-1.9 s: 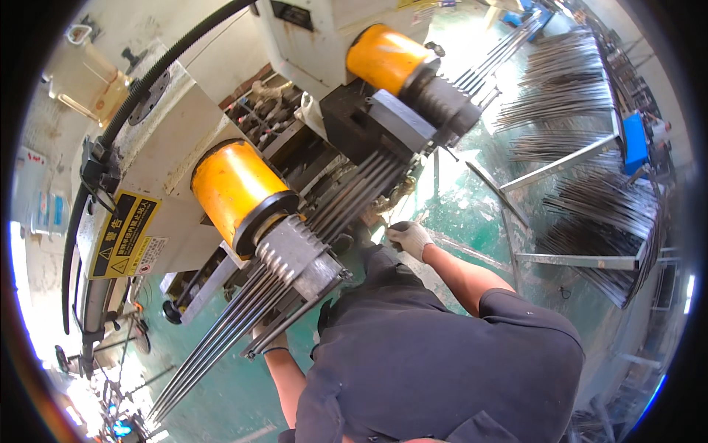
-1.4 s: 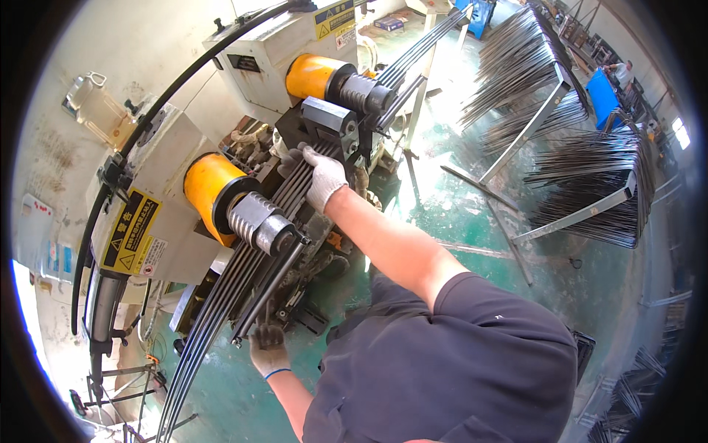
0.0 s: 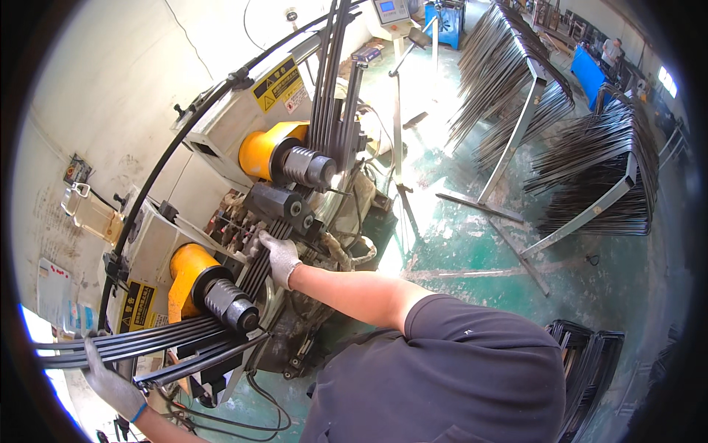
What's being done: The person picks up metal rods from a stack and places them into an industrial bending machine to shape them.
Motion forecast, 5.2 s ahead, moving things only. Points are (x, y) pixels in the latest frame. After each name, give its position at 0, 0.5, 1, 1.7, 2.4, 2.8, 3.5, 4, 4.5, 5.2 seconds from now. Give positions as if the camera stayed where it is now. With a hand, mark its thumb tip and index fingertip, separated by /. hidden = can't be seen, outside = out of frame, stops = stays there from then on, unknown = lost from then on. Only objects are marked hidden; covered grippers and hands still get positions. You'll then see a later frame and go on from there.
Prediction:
bundle of dark metal rods: (263, 259) (264, 258) (265, 257) (264, 262) (277, 261) (275, 264) (277, 264) (342, 248) (538, 138) (520, 53)
left hand: (85, 342)/(86, 332) (100, 252)/(94, 239) (100, 253)/(94, 239) (61, 219)/(67, 214) (85, 275)/(80, 262) (87, 288)/(78, 272) (88, 303)/(81, 297) (141, 426)/(120, 402) (402, 324)/(396, 313) (488, 159)/(481, 161)
right hand: (262, 231)/(258, 238) (259, 236)/(256, 243) (259, 236)/(256, 243) (261, 237)/(258, 240) (271, 245)/(270, 245) (270, 252)/(269, 248) (269, 255)/(266, 253) (326, 269)/(326, 268) (521, 141)/(519, 146) (530, 58)/(527, 50)

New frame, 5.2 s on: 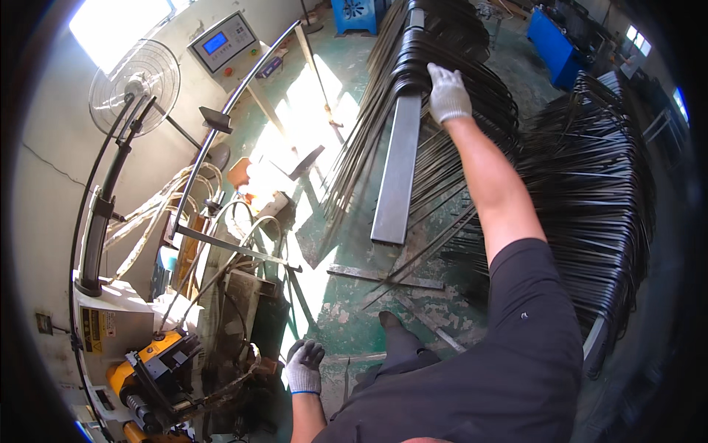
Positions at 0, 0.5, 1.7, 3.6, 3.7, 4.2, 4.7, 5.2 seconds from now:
left hand: (306, 349)/(303, 342) (334, 398)/(335, 395) outside outside outside outside outside outside
right hand: (435, 84)/(430, 66) (424, 197)/(430, 183) outside outside outside outside outside outside

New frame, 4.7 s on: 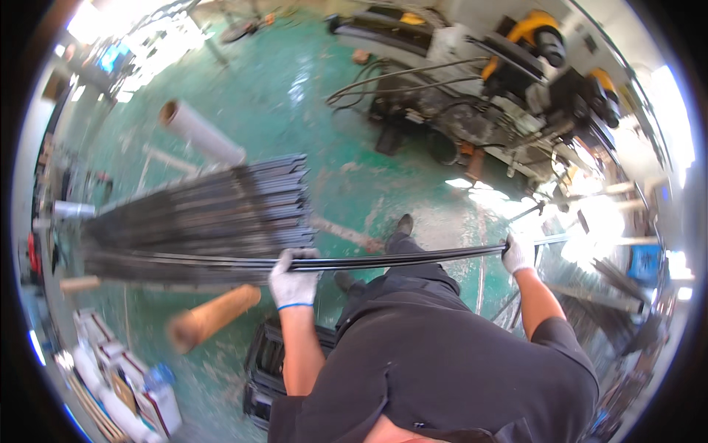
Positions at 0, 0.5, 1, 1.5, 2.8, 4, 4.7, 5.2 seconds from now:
bundle of dark metal rods: (310, 264) (466, 131) (523, 79) (539, 78) (558, 75) outside outside outside
left hand: (283, 249)/(288, 252) (380, 82)/(381, 75) (360, 6)/(369, 7) (411, 7)/(420, 11) (424, 15)/(433, 19) (297, 1)/(308, 1) (244, 5)/(250, 7) (232, 6)/(243, 8)
right hand: (506, 243)/(512, 246) (532, 178)/(528, 167) (576, 126)/(572, 123) (569, 96)/(566, 97) (565, 86)/(560, 90) (567, 146)/(554, 141) (522, 192)/(513, 192) (512, 175)/(507, 178)

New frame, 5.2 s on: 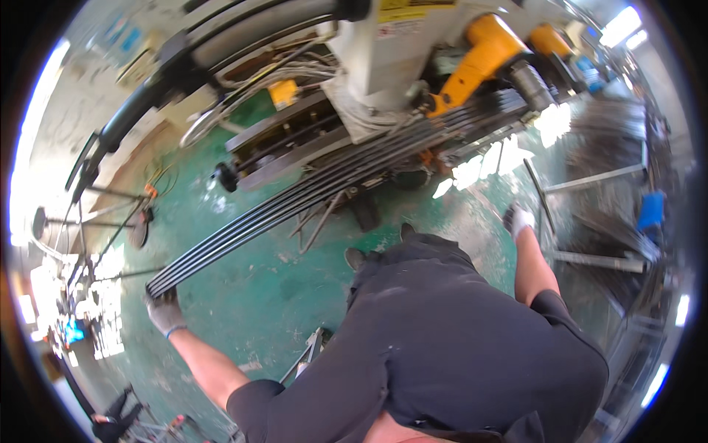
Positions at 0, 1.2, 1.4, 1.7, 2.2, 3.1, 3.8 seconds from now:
bundle of dark metal rods: (470, 117) (536, 91) (536, 91) (534, 90) (529, 89) (561, 92) (575, 94)
left hand: (143, 297)/(150, 282) (384, 167)/(389, 166) (385, 164)/(390, 162) (365, 170)/(372, 162) (332, 164)/(338, 142) unknown
right hand: (514, 199)/(512, 206) (509, 134)/(502, 136) (535, 96)/(524, 91) (537, 76)/(532, 73) (532, 74)/(528, 70) stops

